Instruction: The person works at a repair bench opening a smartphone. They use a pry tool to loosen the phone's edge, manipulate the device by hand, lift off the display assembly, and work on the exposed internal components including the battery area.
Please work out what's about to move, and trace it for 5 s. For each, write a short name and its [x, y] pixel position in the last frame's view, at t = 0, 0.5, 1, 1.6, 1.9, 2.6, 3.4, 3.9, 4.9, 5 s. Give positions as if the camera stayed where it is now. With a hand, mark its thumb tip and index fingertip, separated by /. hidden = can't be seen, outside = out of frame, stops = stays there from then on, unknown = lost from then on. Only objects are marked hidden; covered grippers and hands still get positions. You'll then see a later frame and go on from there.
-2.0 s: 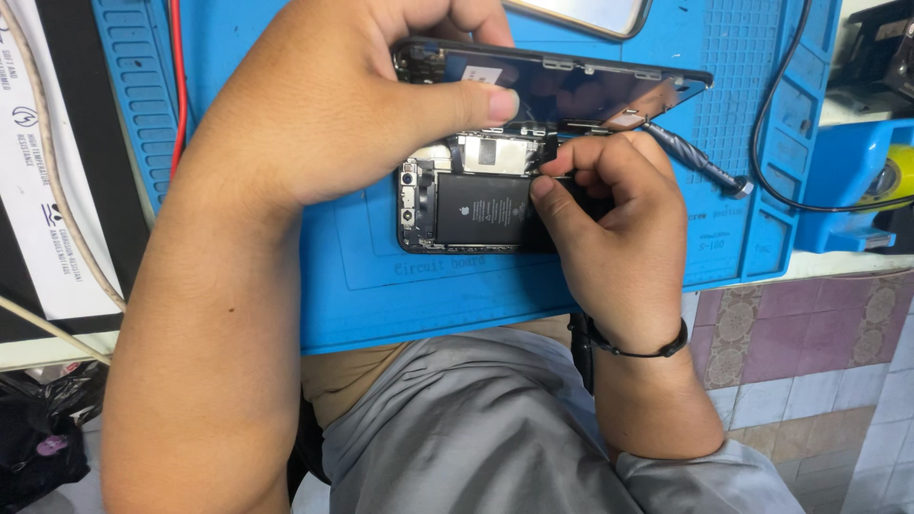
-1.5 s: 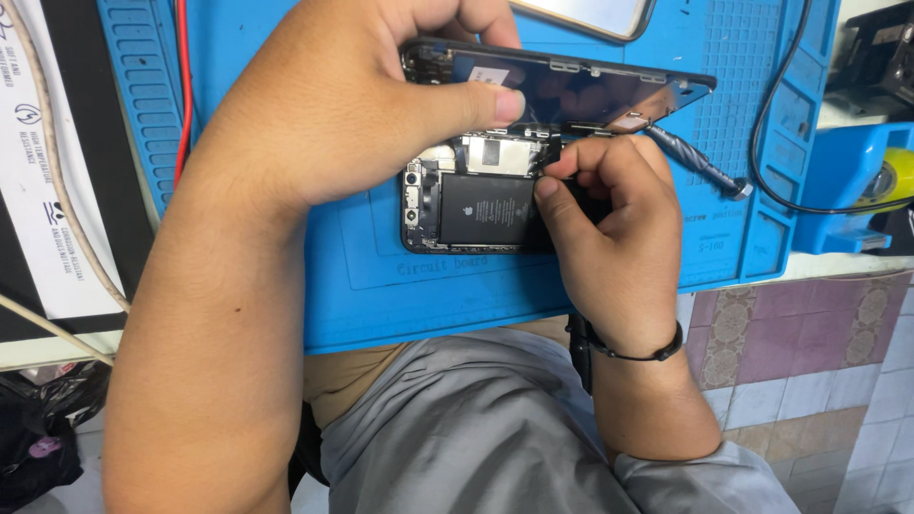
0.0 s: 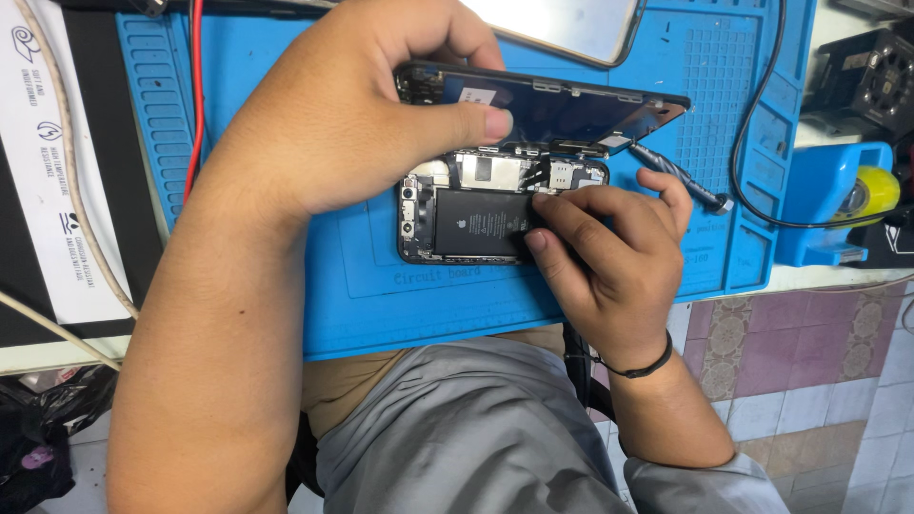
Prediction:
black smartphone with loose display: [510, 174] [513, 175] [515, 177] [512, 176] [512, 176] [545, 208] [679, 261] [655, 253] stops
left hand: [500, 128]/[489, 87] [503, 131]/[488, 86] [505, 134]/[490, 93] [501, 133]/[486, 92] [500, 132]/[485, 91] [518, 181]/[505, 139] [602, 313]/[671, 207] [636, 303]/[659, 200] [627, 308]/[660, 208] [615, 309]/[654, 219]
right hand: [530, 234]/[539, 204] [529, 236]/[539, 202] [529, 233]/[535, 199] [519, 235]/[533, 198] [516, 238]/[534, 198] [666, 183]/[745, 114] [721, 301]/[756, 252] [854, 319]/[874, 322] [907, 297]/outside [903, 297]/[913, 304]

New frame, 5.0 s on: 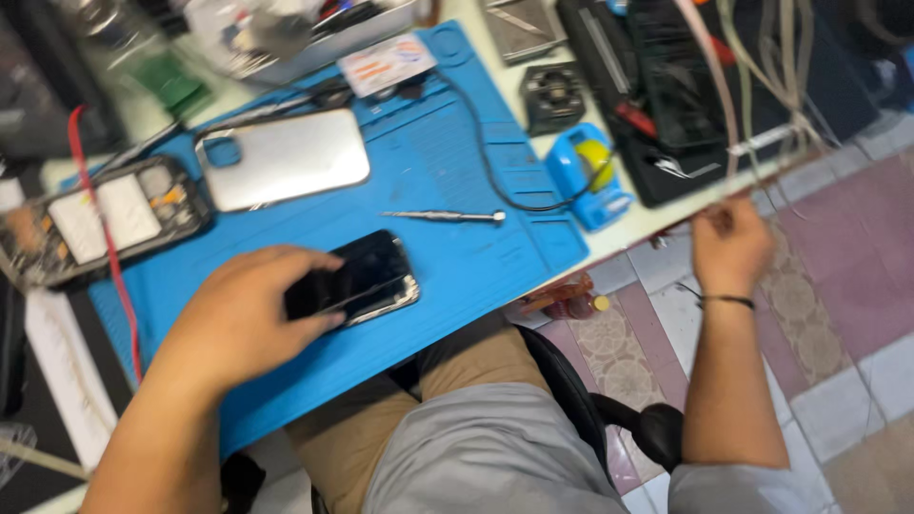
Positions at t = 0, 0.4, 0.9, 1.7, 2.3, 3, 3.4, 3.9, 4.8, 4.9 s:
black smartphone with loose display: [353, 281] [333, 286] [340, 289] [346, 285] [342, 285] [345, 284] [349, 286] [358, 285] [341, 292] [341, 296]
white charging cable: [730, 128] [639, 231] [555, 213] [558, 208] [558, 205] [567, 194] [578, 197] [586, 201] stops
left hand: [339, 324]/[337, 265] [317, 338]/[316, 271] [325, 347]/[325, 274] [332, 342]/[332, 261] [330, 342]/[327, 264] [326, 342]/[327, 262] [332, 344]/[329, 265] [347, 352]/[339, 266] [337, 343]/[336, 259] [335, 337]/[338, 256]
right hand: [703, 210]/[715, 212] [633, 307]/[637, 269] [444, 291]/[430, 260] [427, 263]/[423, 254] [424, 264]/[420, 253] [424, 267]/[418, 258] [427, 269]/[422, 262] [439, 282]/[418, 257] [425, 282]/[417, 263] [423, 282]/[417, 263]

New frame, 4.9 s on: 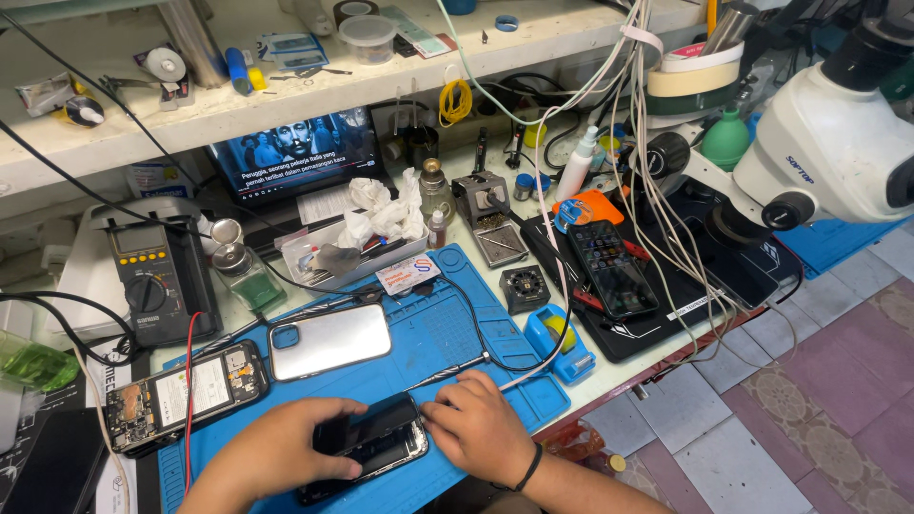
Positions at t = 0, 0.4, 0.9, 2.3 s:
black smartphone with loose display: [368, 443] [363, 444] [359, 444] [345, 446]
left hand: [362, 476]/[367, 411] [353, 452]/[359, 415] [347, 436]/[354, 413] [333, 426]/[347, 410]
right hand: [429, 428]/[425, 413] [429, 426]/[426, 413] [422, 424]/[418, 411] [410, 427]/[405, 415]

